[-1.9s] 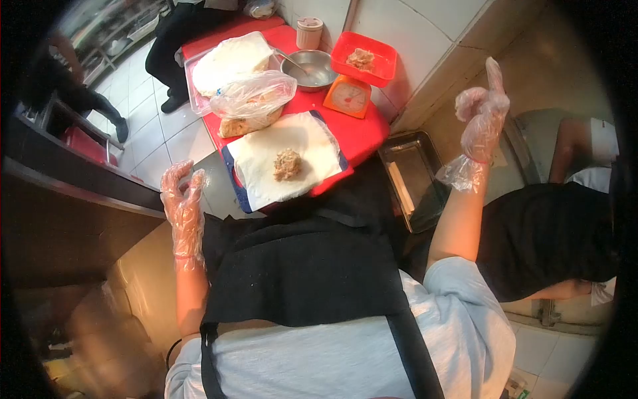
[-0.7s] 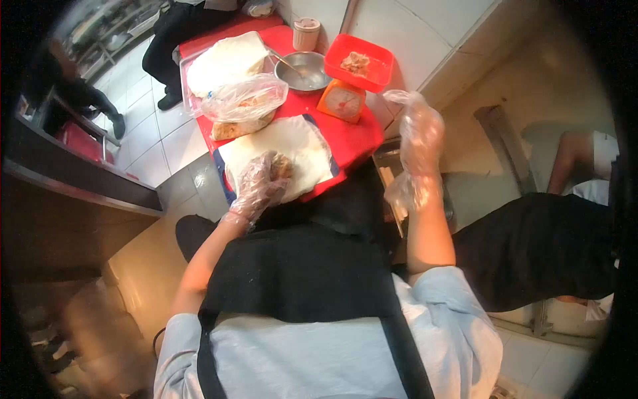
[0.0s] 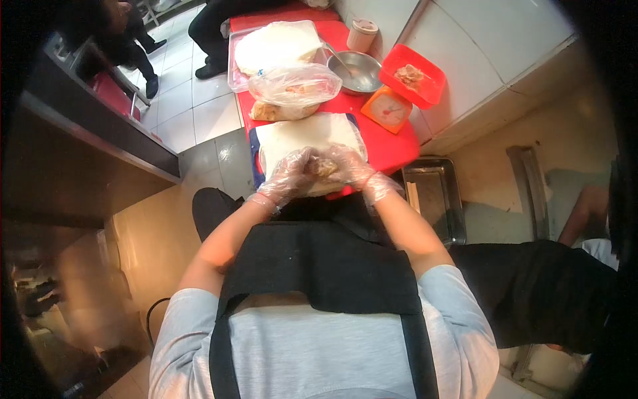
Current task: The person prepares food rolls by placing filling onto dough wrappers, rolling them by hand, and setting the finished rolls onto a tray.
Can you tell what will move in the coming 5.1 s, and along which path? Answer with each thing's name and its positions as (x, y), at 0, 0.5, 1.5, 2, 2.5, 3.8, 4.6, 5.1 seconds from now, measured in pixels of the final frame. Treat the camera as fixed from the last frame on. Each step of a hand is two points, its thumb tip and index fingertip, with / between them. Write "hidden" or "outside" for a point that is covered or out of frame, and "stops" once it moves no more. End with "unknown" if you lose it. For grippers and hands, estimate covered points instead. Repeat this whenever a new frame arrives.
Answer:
portion of shredded filling: (321, 166) (326, 164) (330, 163) (343, 158) (354, 158) (353, 160) (327, 163) (309, 168)
left hand: (314, 177)/(316, 157) (324, 169)/(324, 164) (331, 174)/(327, 160) (344, 167)/(334, 157) (352, 171)/(346, 166) (348, 156)/(349, 164) (319, 169)/(316, 161) (308, 176)/(301, 169)
right hand: (325, 177)/(319, 152) (336, 167)/(328, 159) (337, 171)/(332, 156) (347, 167)/(342, 153) (358, 161)/(353, 147) (355, 163)/(354, 157) (329, 167)/(332, 157) (313, 177)/(312, 166)

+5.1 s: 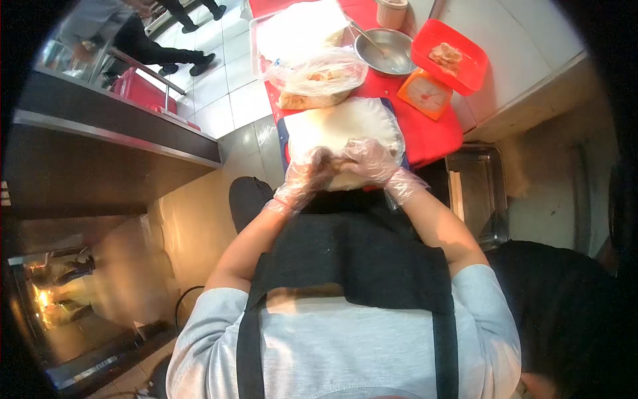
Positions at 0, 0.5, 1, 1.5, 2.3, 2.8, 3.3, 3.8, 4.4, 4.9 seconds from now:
portion of shredded filling: (339, 162) (339, 161) (331, 167) (328, 164) (341, 163) (346, 163) (359, 159) (357, 160) (330, 168) (329, 169)
left hand: (339, 169)/(331, 162) (339, 172)/(339, 166) (323, 172)/(322, 164) (321, 171)/(312, 166) (340, 174)/(343, 156) (340, 174)/(338, 163) (353, 170)/(352, 161) (355, 159)/(352, 150) (323, 179)/(317, 165) (322, 173)/(318, 169)
right hand: (345, 170)/(344, 158) (347, 167)/(344, 160) (338, 166)/(337, 158) (330, 167)/(327, 161) (342, 167)/(341, 154) (356, 163)/(356, 150) (364, 158)/(364, 148) (372, 162)/(369, 150) (341, 170)/(340, 165) (335, 169)/(335, 164)

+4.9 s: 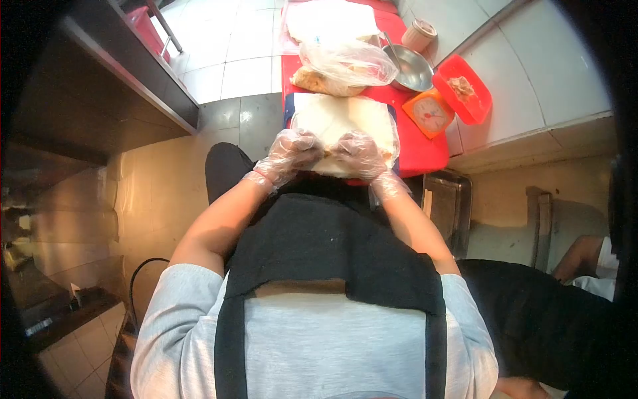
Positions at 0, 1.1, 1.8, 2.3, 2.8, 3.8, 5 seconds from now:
portion of shredded filling: (330, 153) (334, 151) (339, 153) (353, 154) (360, 152) (351, 152) (345, 148)
left hand: (322, 154)/(320, 149) (320, 157)/(322, 141) (313, 150)/(314, 148) (345, 156)/(345, 149) (354, 160)/(355, 144) (348, 158)/(353, 138) (332, 164)/(330, 148)
right hand: (335, 155)/(336, 150) (346, 160)/(348, 147) (357, 150)/(360, 142) (361, 159)/(367, 144) (373, 163)/(376, 148) (356, 161)/(356, 145) (371, 149)/(374, 143)

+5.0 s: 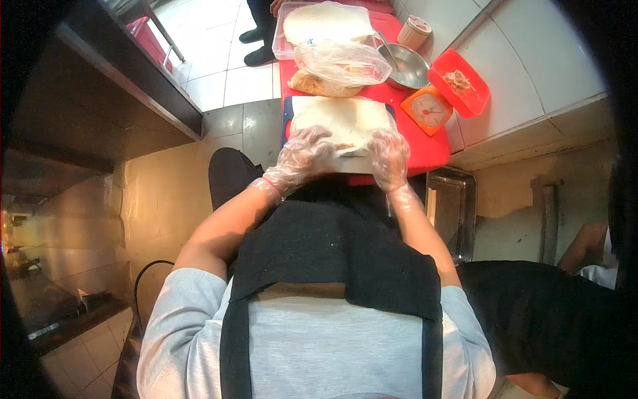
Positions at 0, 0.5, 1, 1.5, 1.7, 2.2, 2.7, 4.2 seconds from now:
left hand: (331, 164)/(328, 148) (341, 142)/(337, 133) (347, 149)/(339, 144) (320, 117)/(327, 116) (319, 117)/(331, 111) (318, 117)/(332, 110) (329, 114)/(328, 113) (341, 116)/(348, 112)
right hand: (369, 148)/(372, 142) (355, 146)/(352, 131) (355, 152)/(356, 144) (334, 161)/(333, 144) (325, 155)/(325, 140) (311, 150)/(302, 143) (327, 148)/(326, 136) (341, 153)/(347, 148)

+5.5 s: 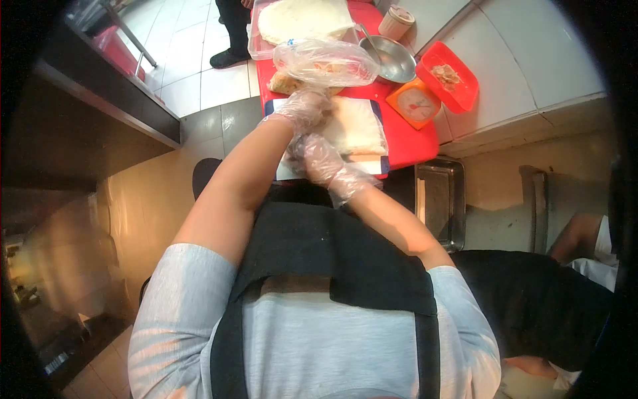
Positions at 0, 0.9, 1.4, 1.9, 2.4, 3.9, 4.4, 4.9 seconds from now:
white dough wrapper: (339, 130) (333, 134) (330, 135) (329, 136) (330, 134) (328, 139) (329, 140) (330, 129)
left hand: (328, 113)/(329, 105) (336, 112)/(329, 111) (334, 166)/(326, 155) (325, 161)/(316, 151) (320, 161)/(319, 155) (324, 156)/(322, 151) (322, 144)/(324, 139) (328, 137)/(331, 131)
right hand: (291, 156)/(290, 150) (364, 157)/(360, 137) (338, 160)/(344, 149) (344, 161)/(345, 150) (352, 160)/(352, 145) (340, 156)/(337, 148) (341, 147)/(342, 140) (340, 132)/(344, 128)

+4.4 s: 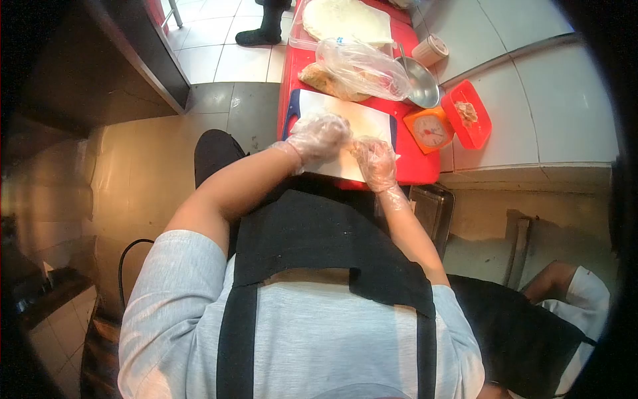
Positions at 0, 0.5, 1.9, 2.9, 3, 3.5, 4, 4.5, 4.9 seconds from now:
white dough wrapper: (347, 142) (349, 132) (342, 151) (339, 141) (338, 141) (336, 141) (336, 143) (337, 143) (327, 142)
left hand: (339, 144)/(342, 140) (346, 139)/(350, 134) (336, 182)/(350, 153) (337, 183)/(345, 153) stops
right hand: (355, 152)/(359, 145) (357, 137)/(362, 135) (398, 68)/(410, 62) (336, 149)/(335, 119) (356, 154)/(355, 126) (342, 143)/(334, 122) (341, 139)/(338, 121) (358, 134)/(349, 128) (318, 136)/(309, 117)

